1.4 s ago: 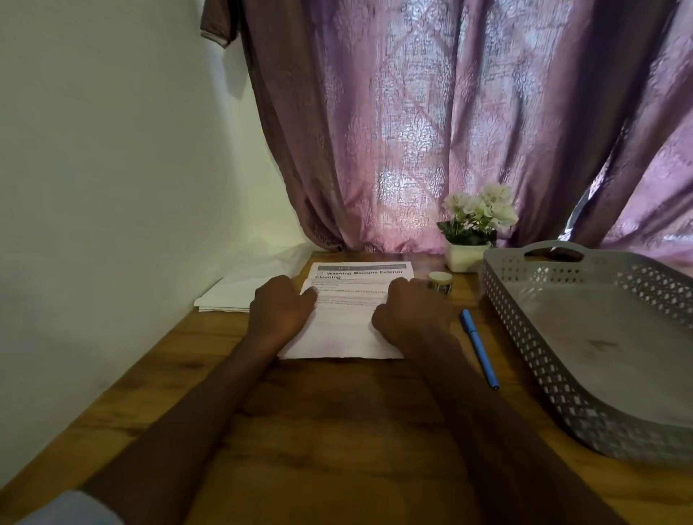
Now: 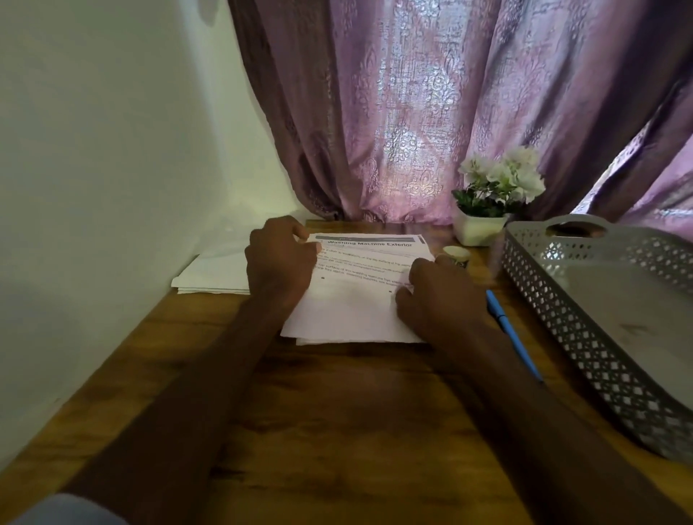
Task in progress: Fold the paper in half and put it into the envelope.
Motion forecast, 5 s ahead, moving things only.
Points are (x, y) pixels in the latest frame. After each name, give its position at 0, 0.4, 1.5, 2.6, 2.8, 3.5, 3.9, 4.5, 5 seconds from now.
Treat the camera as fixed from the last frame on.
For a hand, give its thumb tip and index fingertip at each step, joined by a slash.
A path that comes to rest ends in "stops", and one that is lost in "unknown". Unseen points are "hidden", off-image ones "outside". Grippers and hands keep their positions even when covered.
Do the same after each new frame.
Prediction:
white printed paper sheet: (360, 286) (358, 289) (368, 270) (353, 286) (355, 288) (353, 274) (340, 265) (345, 256) (338, 268)
left hand: (317, 237)/(304, 232) (307, 250)/(311, 237) (315, 214)/(315, 212) (277, 208)/(279, 205) (280, 203)/(283, 217) (302, 223)/(302, 224) (282, 216)/(280, 206) (277, 225)/(277, 213) (270, 215)/(275, 213)
right hand: (401, 288)/(414, 282) (403, 257)/(414, 239) (420, 211)/(422, 224) (413, 223)/(410, 210) (413, 224)/(416, 202) (403, 211)/(413, 205) (401, 232)/(403, 228) (415, 237)/(408, 218) (418, 232)/(406, 224)

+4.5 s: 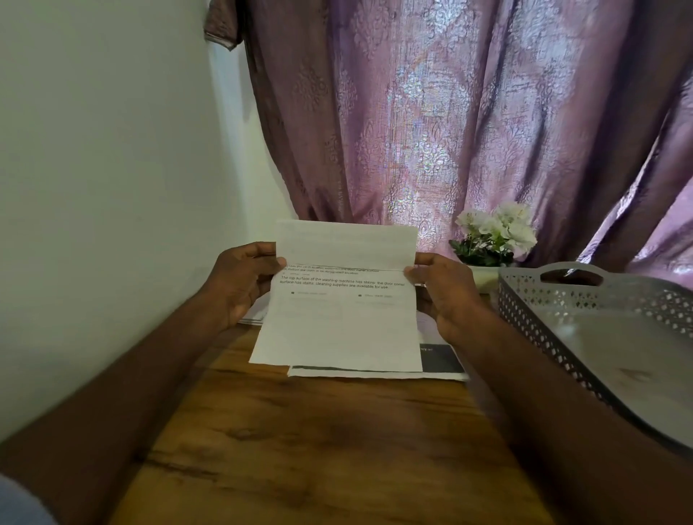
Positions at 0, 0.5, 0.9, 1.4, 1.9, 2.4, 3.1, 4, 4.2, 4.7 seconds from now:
white printed paper sheet: (343, 293) (336, 304) (347, 307) (349, 299) (346, 278) (349, 281) (345, 283) (345, 288) (337, 300) (360, 444)
left hand: (284, 264)/(285, 253) (278, 254)/(284, 254) (288, 258)/(288, 262) (298, 243)/(299, 264) (303, 272)/(298, 260) (299, 277)/(297, 265) (283, 257)/(292, 255) (289, 255)/(291, 272) (272, 265)/(278, 280) (307, 374)/(296, 351)
right hand: (408, 277)/(402, 261) (410, 272)/(399, 266) (401, 260)/(405, 246) (407, 259)/(412, 250) (383, 277)/(393, 267) (396, 283)/(398, 267) (411, 271)/(398, 264) (412, 260)/(410, 256) (408, 271)/(409, 264) (432, 411)/(420, 404)

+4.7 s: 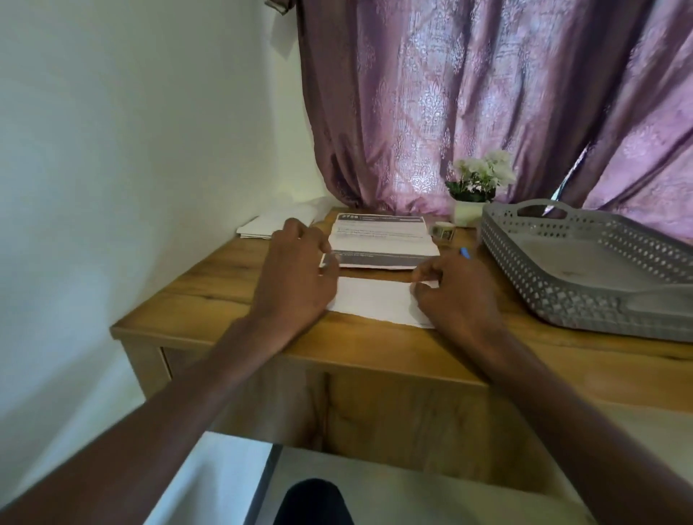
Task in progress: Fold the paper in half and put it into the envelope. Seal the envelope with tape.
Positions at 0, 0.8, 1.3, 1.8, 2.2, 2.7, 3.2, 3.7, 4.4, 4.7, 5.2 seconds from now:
white printed paper sheet: (370, 300) (350, 304) (347, 305) (358, 305) (366, 306) (355, 296) (371, 196) (368, 242) stops
white envelope with yellow strip: (273, 222) (273, 222) (273, 222) (273, 222) (273, 222) (273, 222) (273, 222) (273, 222) (260, 208) (255, 206) (298, 167)
left hand: (337, 253)/(329, 241) (352, 310)/(331, 274) (334, 309)/(333, 278) (330, 305)/(325, 279) (338, 306)/(319, 276) (335, 271)/(320, 265) (339, 198)/(335, 208) (269, 213)/(273, 209) (254, 230)/(260, 192) (264, 210)/(267, 197) (254, 148)/(282, 184)
right hand: (419, 282)/(411, 277) (369, 300)/(362, 275) (358, 293)/(356, 270) (425, 316)/(418, 282) (437, 319)/(425, 293) (445, 296)/(434, 292) (389, 203)/(390, 203) (386, 230)/(396, 217) (279, 228)/(288, 223) (275, 228)/(275, 229) (344, 172)/(342, 158)

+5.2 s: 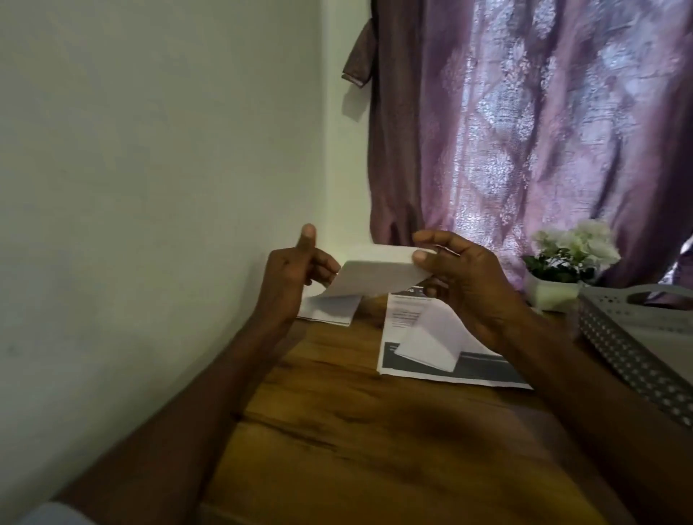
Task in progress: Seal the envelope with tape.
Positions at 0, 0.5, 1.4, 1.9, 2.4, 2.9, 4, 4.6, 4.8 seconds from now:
white printed paper sheet: (435, 336) (435, 336) (435, 336) (444, 339) (443, 333) (445, 333) (456, 331) (463, 330) (467, 329)
white envelope with yellow strip: (374, 271) (429, 365) (389, 336) (371, 362) (365, 370) (367, 375) (372, 375) (378, 370) (377, 368)
left hand: (309, 228)/(336, 265) (447, 258)/(435, 274) (412, 279)/(421, 271) (390, 287)/(399, 286) (380, 291)/(378, 298) (378, 292)/(375, 299) (386, 287)/(378, 299) (392, 273)/(383, 277) (391, 274)/(383, 283)
right hand: (416, 257)/(412, 239) (506, 270)/(474, 248) (485, 277)/(477, 271) (463, 331)/(455, 318) (445, 306)/(464, 300) (440, 329)/(447, 325) (432, 335)/(462, 320) (437, 338)/(463, 314) (461, 318)/(462, 314)

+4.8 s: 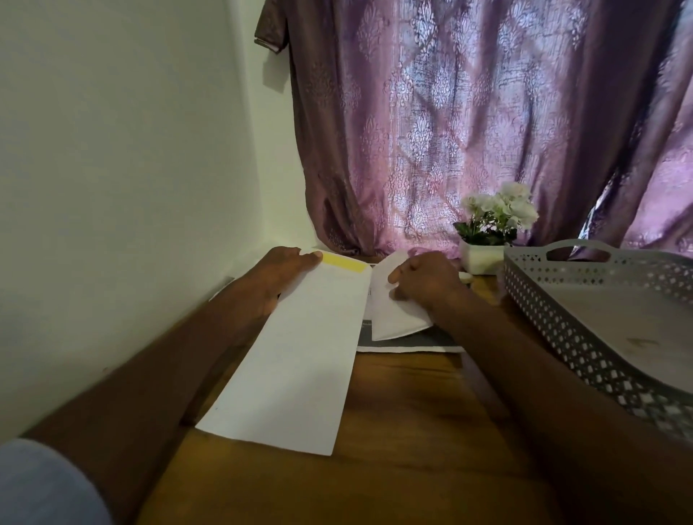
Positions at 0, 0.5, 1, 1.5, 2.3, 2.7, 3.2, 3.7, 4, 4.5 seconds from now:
white printed paper sheet: (394, 298) (414, 231) (418, 217) (404, 220) (387, 230) (383, 235) (375, 243) (381, 247) (393, 251) (404, 252)
white envelope with yellow strip: (303, 346) (308, 363) (320, 373) (328, 375) (330, 371) (328, 368) (332, 359) (330, 365) (330, 377) (333, 374)
left hand: (320, 250)/(315, 261) (347, 268)/(345, 273) (375, 294)/(377, 273) (384, 294)/(377, 269) (379, 271)/(376, 260) (379, 269)/(372, 257) (361, 264)/(357, 260) (369, 268)/(363, 262) (371, 277)/(371, 269) (371, 294)/(371, 272)
right hand: (393, 288)/(392, 283) (415, 245)/(419, 225) (417, 243)/(419, 217) (406, 244)/(406, 219) (397, 252)/(390, 224) (391, 249)/(383, 229) (383, 252)/(378, 248) (400, 243)/(409, 243) (401, 247)/(407, 250) (412, 249)/(419, 251)

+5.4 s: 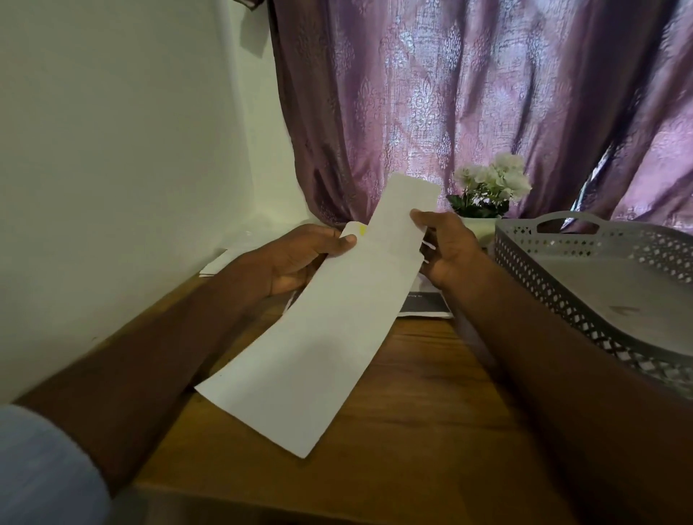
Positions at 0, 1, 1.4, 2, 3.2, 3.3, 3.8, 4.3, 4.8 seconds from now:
white printed paper sheet: (398, 220) (384, 230) (374, 229) (371, 234) hidden hidden hidden hidden hidden
white envelope with yellow strip: (330, 332) (319, 328) (316, 325) (317, 329) (306, 320) (305, 320) (304, 320) stops
left hand: (353, 240)/(360, 249) (350, 238)/(360, 244) (344, 232)/(351, 242) (348, 236)/(355, 244) (333, 231)/(336, 240) stops
right hand: (405, 218)/(409, 218) (385, 225)/(388, 229) (375, 242)/(375, 239) (377, 240)/(376, 233) (374, 222)/(370, 237) (371, 225)/(368, 238) (370, 241)/(367, 246) (367, 242)/(365, 237) (370, 234)/(367, 247)

